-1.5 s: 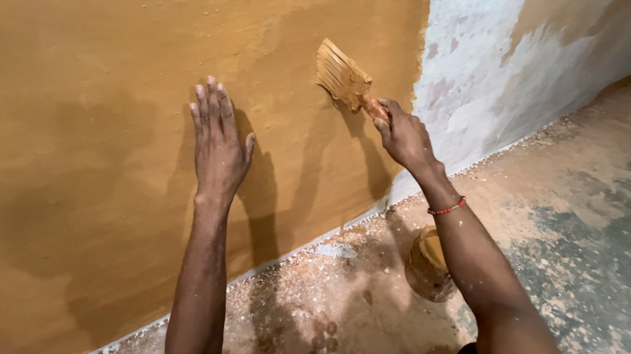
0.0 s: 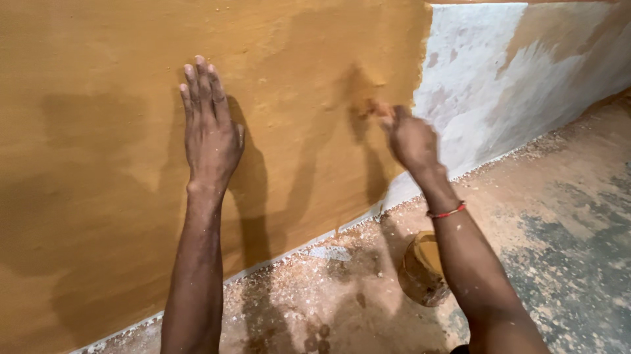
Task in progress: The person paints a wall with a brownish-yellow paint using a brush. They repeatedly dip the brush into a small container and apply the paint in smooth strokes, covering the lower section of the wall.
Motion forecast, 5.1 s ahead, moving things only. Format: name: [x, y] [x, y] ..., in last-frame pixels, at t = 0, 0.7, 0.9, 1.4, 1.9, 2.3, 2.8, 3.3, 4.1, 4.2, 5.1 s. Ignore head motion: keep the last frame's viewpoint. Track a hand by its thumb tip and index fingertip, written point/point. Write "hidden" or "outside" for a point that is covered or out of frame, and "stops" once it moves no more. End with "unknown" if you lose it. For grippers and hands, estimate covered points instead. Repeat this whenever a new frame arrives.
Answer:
wide paintbrush with orange handle: [367, 100] [421, 91] [383, 96] [349, 89] [319, 95] [306, 88] [336, 72] [325, 63] [269, 99] [294, 87] [292, 105]
left hand: [223, 121]/[207, 69] [203, 123]/[185, 68] [209, 125]/[190, 69] [199, 129]/[181, 67] [185, 133]/[162, 70] [182, 130]/[154, 67] [186, 131]/[157, 70] [177, 127]/[148, 64] [201, 122]/[173, 60] [198, 123]/[169, 60] [218, 125]/[197, 61]
right hand: [383, 119]/[396, 113] [430, 110]/[443, 114] [393, 113]/[406, 111] [378, 109]/[388, 102] [337, 120]/[347, 109] [338, 107]/[350, 99] [348, 99]/[361, 94] [355, 94]/[367, 87] [317, 122]/[321, 107] [335, 112]/[343, 98] [330, 123]/[338, 112]

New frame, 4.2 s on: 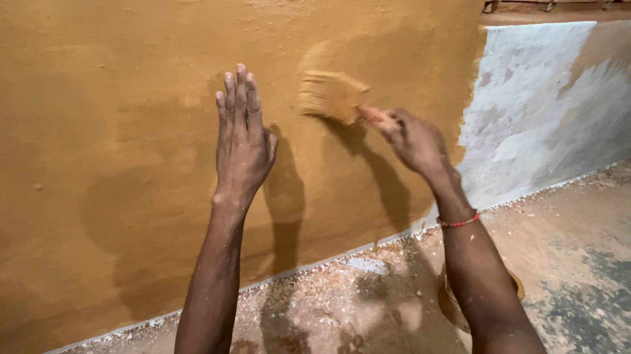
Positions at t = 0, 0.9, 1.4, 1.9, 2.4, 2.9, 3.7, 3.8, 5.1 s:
wide paintbrush with orange handle: [345, 102] [343, 118] [449, 98] [380, 106] [438, 96] [389, 106] [358, 111] [385, 105] [482, 106]
left hand: [261, 130]/[246, 77] [277, 133]/[268, 78] [280, 130]/[265, 79] [289, 131]/[271, 80] [292, 132]/[276, 83] [298, 133]/[280, 82] [297, 133]/[282, 82] [295, 132]/[279, 81] [295, 130]/[275, 78]
right hand: [383, 126]/[391, 114] [377, 135]/[385, 126] [459, 120]/[473, 118] [410, 124]/[422, 111] [446, 122]/[458, 103] [417, 126]/[424, 111] [397, 135]/[396, 118] [415, 126]/[422, 108] [487, 126]/[502, 125]

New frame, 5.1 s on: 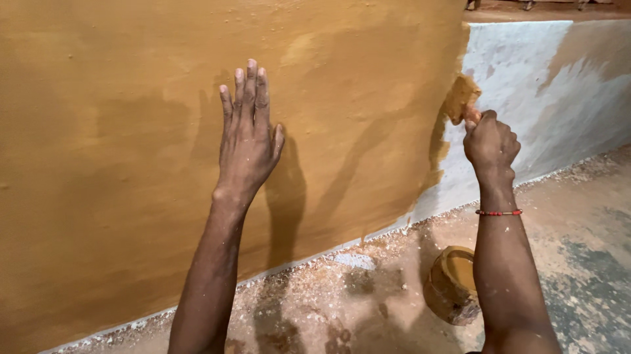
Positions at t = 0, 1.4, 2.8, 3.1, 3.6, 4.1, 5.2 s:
wide paintbrush with orange handle: [464, 102] [352, 124] [376, 121] [458, 113] [333, 133] [469, 95] [445, 95]
left hand: [279, 126]/[258, 72] [292, 129]/[275, 76] [287, 132]/[266, 75] [286, 131]/[268, 77] [295, 132]/[280, 76] [290, 132]/[272, 77] [288, 135]/[271, 77]
right hand: [469, 122]/[483, 121] [383, 145]/[391, 136] [403, 135]/[415, 130] [466, 129]/[477, 138] [370, 147]/[377, 140] [467, 121]/[478, 122] [444, 115]/[456, 111]

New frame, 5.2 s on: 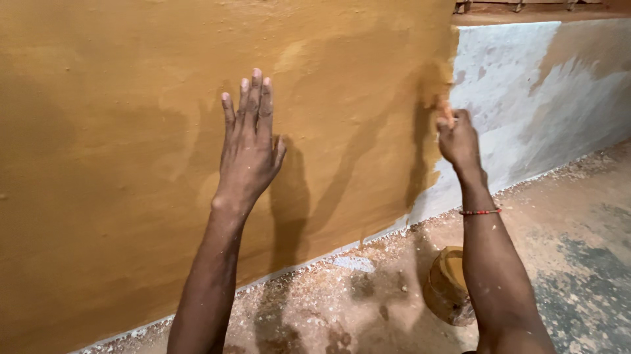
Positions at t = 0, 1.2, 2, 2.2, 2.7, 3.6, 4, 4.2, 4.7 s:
wide paintbrush with orange handle: [439, 96] [347, 122] [406, 102] [357, 111] [446, 88] [412, 89] [381, 104] [333, 121] [458, 86]
left hand: [284, 139]/[264, 82] [290, 137]/[272, 83] [285, 136]/[267, 84] [285, 137]/[268, 84] [275, 137]/[256, 86] [272, 135]/[251, 83] [283, 135]/[263, 82] [286, 135]/[263, 80] [275, 137]/[254, 80]
right hand: [439, 116]/[450, 112] [382, 142]/[387, 137] [416, 126]/[426, 121] [389, 136]/[392, 132] [454, 122]/[467, 120] [432, 119]/[445, 114] [400, 130]/[412, 122] [371, 142]/[375, 135] [465, 118]/[480, 111]

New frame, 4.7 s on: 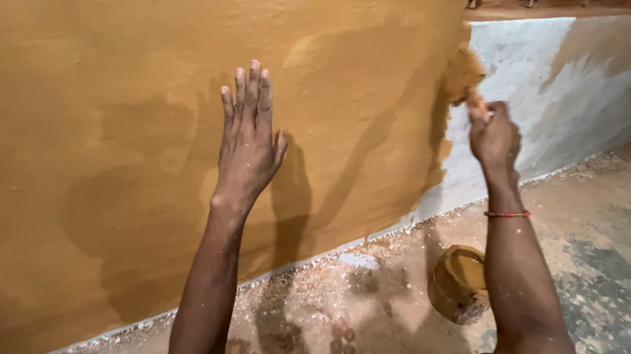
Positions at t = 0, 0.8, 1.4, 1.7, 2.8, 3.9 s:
wide paintbrush with orange handle: [467, 83] [289, 105] [448, 46] [321, 64] [318, 12] [356, 27]
left hand: [282, 132]/[261, 73] [240, 93]/[227, 36] [205, 80]/[211, 20] [196, 74]/[207, 15] [185, 52]/[187, 2] [194, 49]/outside
right hand: [475, 115]/[490, 108] [335, 130]/[335, 115] [457, 75]/[471, 69] [369, 106]/[371, 92] [369, 57]/[367, 42] [397, 64]/[404, 58]

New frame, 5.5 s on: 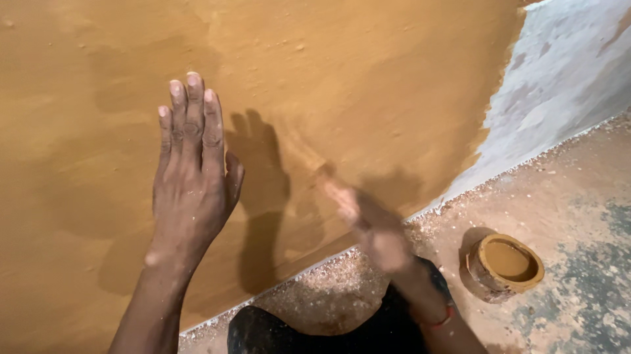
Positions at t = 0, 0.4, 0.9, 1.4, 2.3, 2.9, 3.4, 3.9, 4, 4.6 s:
wide paintbrush with orange handle: [317, 169] [364, 141] [332, 188] [408, 155] [445, 148] [322, 184] [325, 185] [445, 127] [491, 100] [321, 88]
left hand: [220, 153]/[206, 94] [232, 165]/[204, 106] [241, 173]/[207, 120] [239, 182]/[204, 131] [247, 179]/[214, 127] [268, 175]/[241, 116] [269, 169]/[241, 107] [227, 159]/[188, 94] [215, 156]/[173, 92] [183, 129]/[127, 55]
right hand: [355, 208]/[343, 188] [395, 184]/[396, 179] [365, 222]/[359, 207] [428, 199]/[429, 186] [459, 188]/[462, 184] [348, 231]/[343, 214] [339, 236]/[336, 224] [435, 153]/[431, 146] [474, 125]/[470, 114] [356, 114]/[351, 106]

